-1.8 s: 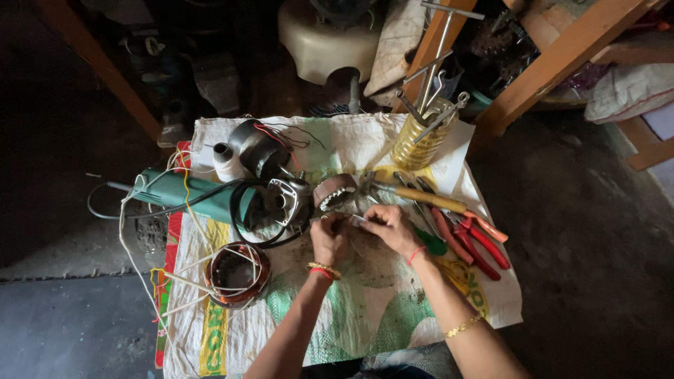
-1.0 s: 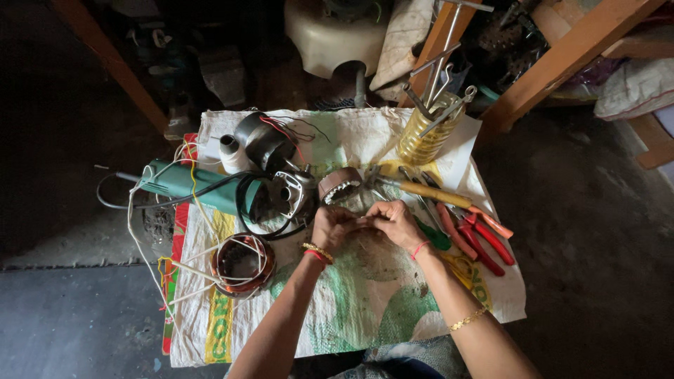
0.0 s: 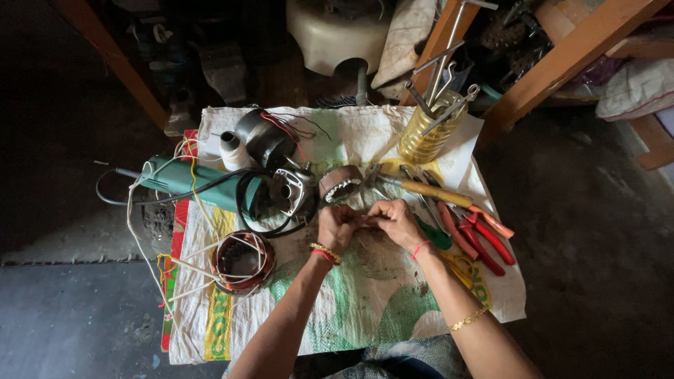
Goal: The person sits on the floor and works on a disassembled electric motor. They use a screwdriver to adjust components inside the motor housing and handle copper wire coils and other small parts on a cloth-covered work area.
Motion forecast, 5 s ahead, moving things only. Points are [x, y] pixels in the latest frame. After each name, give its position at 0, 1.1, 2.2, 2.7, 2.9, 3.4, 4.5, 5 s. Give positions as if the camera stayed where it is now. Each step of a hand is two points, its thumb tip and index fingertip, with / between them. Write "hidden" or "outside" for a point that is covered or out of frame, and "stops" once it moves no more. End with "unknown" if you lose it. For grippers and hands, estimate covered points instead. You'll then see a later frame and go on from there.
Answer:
left hand: [363, 220]/[361, 219] [361, 222]/[358, 221] [358, 214]/[358, 217] [359, 215]/[353, 217] [358, 215]/[353, 217] [363, 218]/[360, 212] [357, 214]/[356, 209] [325, 252]/[326, 239]
right hand: [369, 222]/[370, 222] [372, 226]/[368, 221] [375, 209]/[372, 213] [366, 226]/[372, 227] [363, 225]/[373, 225] [374, 224]/[373, 222] [378, 221]/[375, 204] [338, 218]/[352, 204]

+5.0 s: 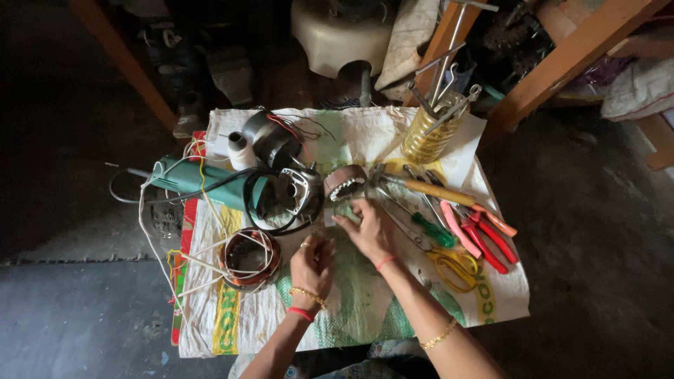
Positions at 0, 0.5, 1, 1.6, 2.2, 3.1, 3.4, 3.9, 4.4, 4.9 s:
left hand: [325, 253]/[326, 240] [359, 235]/[356, 232] [360, 231]/[363, 226] [356, 229]/[363, 219] [361, 229]/[361, 219] [350, 259]/[366, 234] [353, 260]/[362, 238] [355, 257]/[365, 225] [358, 246]/[362, 225] [356, 252]/[367, 223]
right hand: [338, 220]/[351, 206] [395, 198]/[395, 199] [412, 184]/[414, 180] [341, 148]/[342, 144] [348, 132]/[344, 128] [397, 230]/[392, 222] [393, 235]/[391, 233] [397, 234]/[400, 220] [393, 244]/[396, 236] [377, 228]/[390, 219]

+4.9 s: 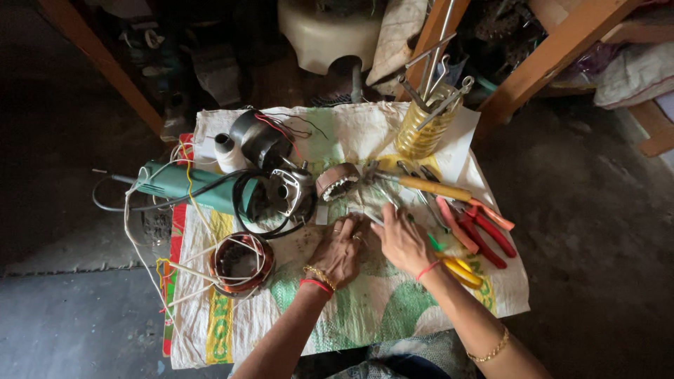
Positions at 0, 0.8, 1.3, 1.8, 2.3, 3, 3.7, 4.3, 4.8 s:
yellow-handled scissors: [432, 253] [433, 240] [433, 237] [432, 235] [435, 238] [437, 236] [433, 238] stops
left hand: [355, 249]/[365, 219] [361, 248]/[365, 222] [354, 260]/[361, 244] [357, 259]/[363, 239] [358, 256]/[369, 222] [362, 253]/[364, 228] [357, 255]/[363, 226] [356, 262]/[355, 253] [355, 258]/[353, 248]

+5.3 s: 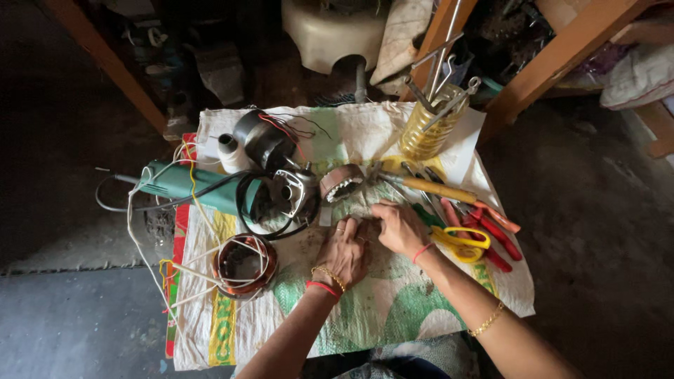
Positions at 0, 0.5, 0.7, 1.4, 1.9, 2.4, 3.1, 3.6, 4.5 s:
left hand: [362, 249]/[367, 227] [360, 249]/[370, 220] [361, 249]/[370, 221] [356, 255]/[352, 251] [360, 250]/[365, 228] [364, 247]/[369, 219] [364, 240]/[359, 235] [359, 247]/[353, 193] [363, 237]/[344, 194]

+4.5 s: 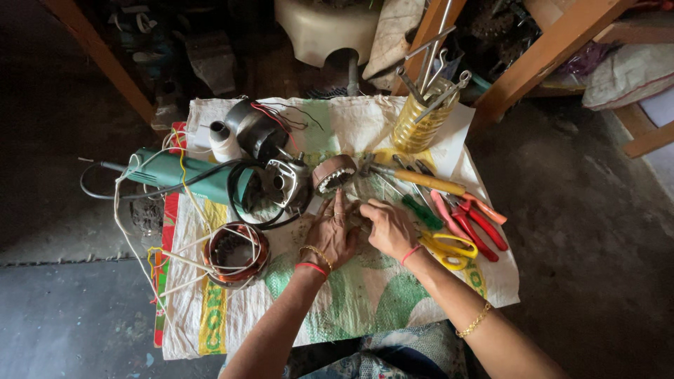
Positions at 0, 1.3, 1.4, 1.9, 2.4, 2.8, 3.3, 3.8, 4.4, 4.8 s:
left hand: [356, 231]/[337, 188] [339, 216]/[342, 205] [342, 211]/[344, 205] [341, 212]/[337, 194] [340, 214]/[340, 207] [344, 210]/[340, 211] [346, 211]/[340, 211] [343, 209]/[341, 207] [338, 214]/[340, 208] [340, 214]/[340, 208]
right hand: [376, 221]/[369, 218] [368, 213]/[364, 209] [366, 214]/[362, 209] [357, 213]/[357, 194] [358, 212]/[356, 202] [358, 210]/[356, 202] [357, 208]/[360, 211] [355, 216]/[351, 202] stops

